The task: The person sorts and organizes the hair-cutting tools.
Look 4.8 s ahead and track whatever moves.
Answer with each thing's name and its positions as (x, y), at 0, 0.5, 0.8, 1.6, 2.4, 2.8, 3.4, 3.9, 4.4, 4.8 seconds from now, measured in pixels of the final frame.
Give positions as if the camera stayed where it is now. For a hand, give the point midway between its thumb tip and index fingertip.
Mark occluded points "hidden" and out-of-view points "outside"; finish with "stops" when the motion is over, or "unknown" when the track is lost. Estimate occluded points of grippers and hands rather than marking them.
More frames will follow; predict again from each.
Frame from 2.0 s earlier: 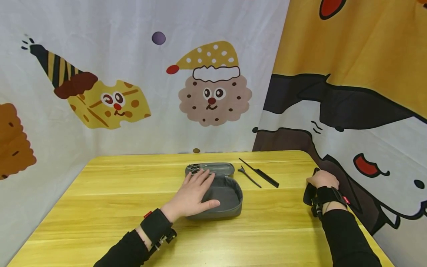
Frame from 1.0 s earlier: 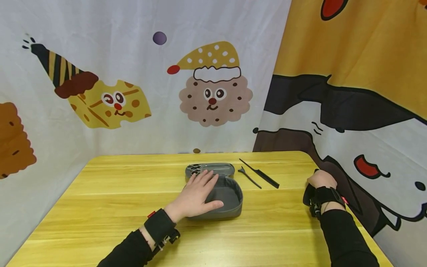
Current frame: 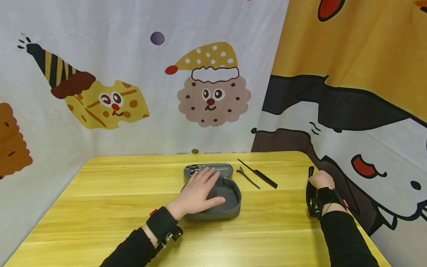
wide black comb with handle: (310, 186) (301, 178) (290, 175) (266, 171) (247, 172) (238, 176) (232, 184) (226, 186) (225, 188) (223, 188)
left hand: (223, 186) (224, 184) (225, 183) (223, 180) (221, 176) (219, 174) (218, 178) (216, 184) (215, 186) (209, 189)
right hand: (316, 182) (306, 173) (291, 168) (264, 161) (243, 164) (233, 171) (223, 179) (221, 183) (220, 183) (226, 171)

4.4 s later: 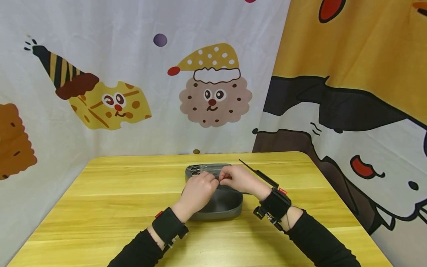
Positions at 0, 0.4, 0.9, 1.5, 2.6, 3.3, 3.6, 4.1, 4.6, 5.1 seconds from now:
wide black comb with handle: (227, 188) (225, 188) (222, 192) (219, 196) (216, 201) (215, 204) stops
left hand: (217, 185) (211, 189) (208, 195) (206, 200) (203, 205) stops
right hand: (221, 183) (227, 171) (241, 171) (244, 184) (243, 192) stops

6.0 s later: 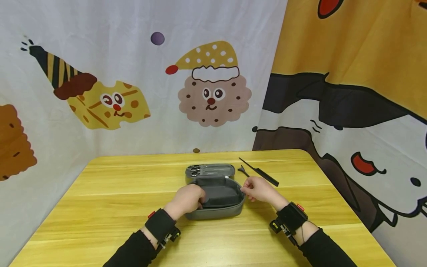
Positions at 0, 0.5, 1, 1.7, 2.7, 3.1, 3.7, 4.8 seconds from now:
black rat-tail comb: (259, 171) (259, 171) (259, 171) (259, 171) (251, 166) stops
left hand: (202, 207) (202, 204) (201, 195) (196, 180) (190, 174) (190, 174) (191, 174) (194, 174)
right hand: (245, 192) (247, 184) (255, 176) (258, 170) (254, 168) (255, 169) (256, 169) (260, 170)

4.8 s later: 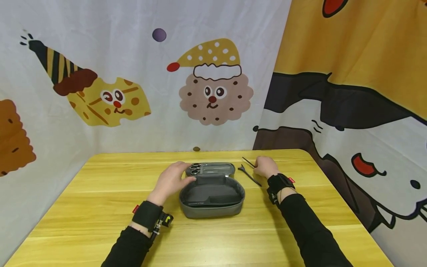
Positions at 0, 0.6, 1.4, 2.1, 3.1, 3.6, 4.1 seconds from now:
black rat-tail comb: (254, 165) (252, 164) (236, 162) (217, 173) (213, 177) (212, 179) (214, 185)
left hand: (195, 172) (199, 172) (210, 171) (213, 173) (210, 178) (208, 181) (202, 184)
right hand: (260, 170) (258, 167) (239, 164) (223, 174) (219, 179) (213, 178) (221, 170)

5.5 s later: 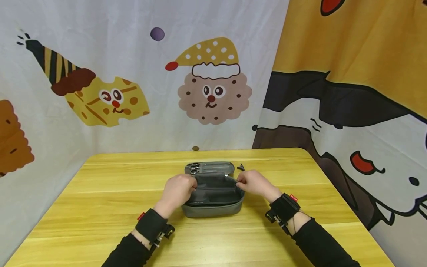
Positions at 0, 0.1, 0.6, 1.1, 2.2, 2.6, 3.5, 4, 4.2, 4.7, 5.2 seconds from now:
left hand: (197, 189) (197, 190) (199, 192) (201, 193) (200, 196) (200, 196) (203, 194) (203, 184) (202, 181) (196, 177) (188, 180)
right hand: (238, 186) (238, 185) (238, 186) (238, 186) (238, 186) (238, 186) (238, 185) (242, 175) (246, 172) (253, 173) (254, 177)

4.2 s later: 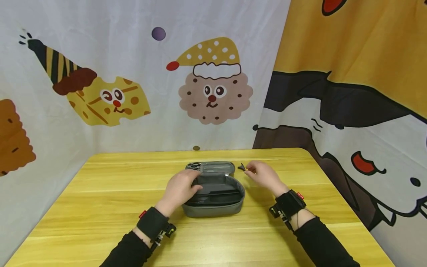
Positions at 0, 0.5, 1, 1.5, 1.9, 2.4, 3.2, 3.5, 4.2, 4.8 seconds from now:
black hair sectioning clip: (243, 168) (243, 168) (243, 168) (249, 173) (249, 173) (249, 173) (250, 167) (248, 166) (235, 168) (224, 175)
left hand: (203, 181) (196, 176) (188, 180) (187, 187) (187, 187) (187, 187) (187, 187) (188, 186) (197, 174) (206, 176)
right hand: (247, 172) (254, 173) (255, 176) (256, 180) (255, 180) (255, 179) (254, 172) (252, 170) (240, 172) (230, 178)

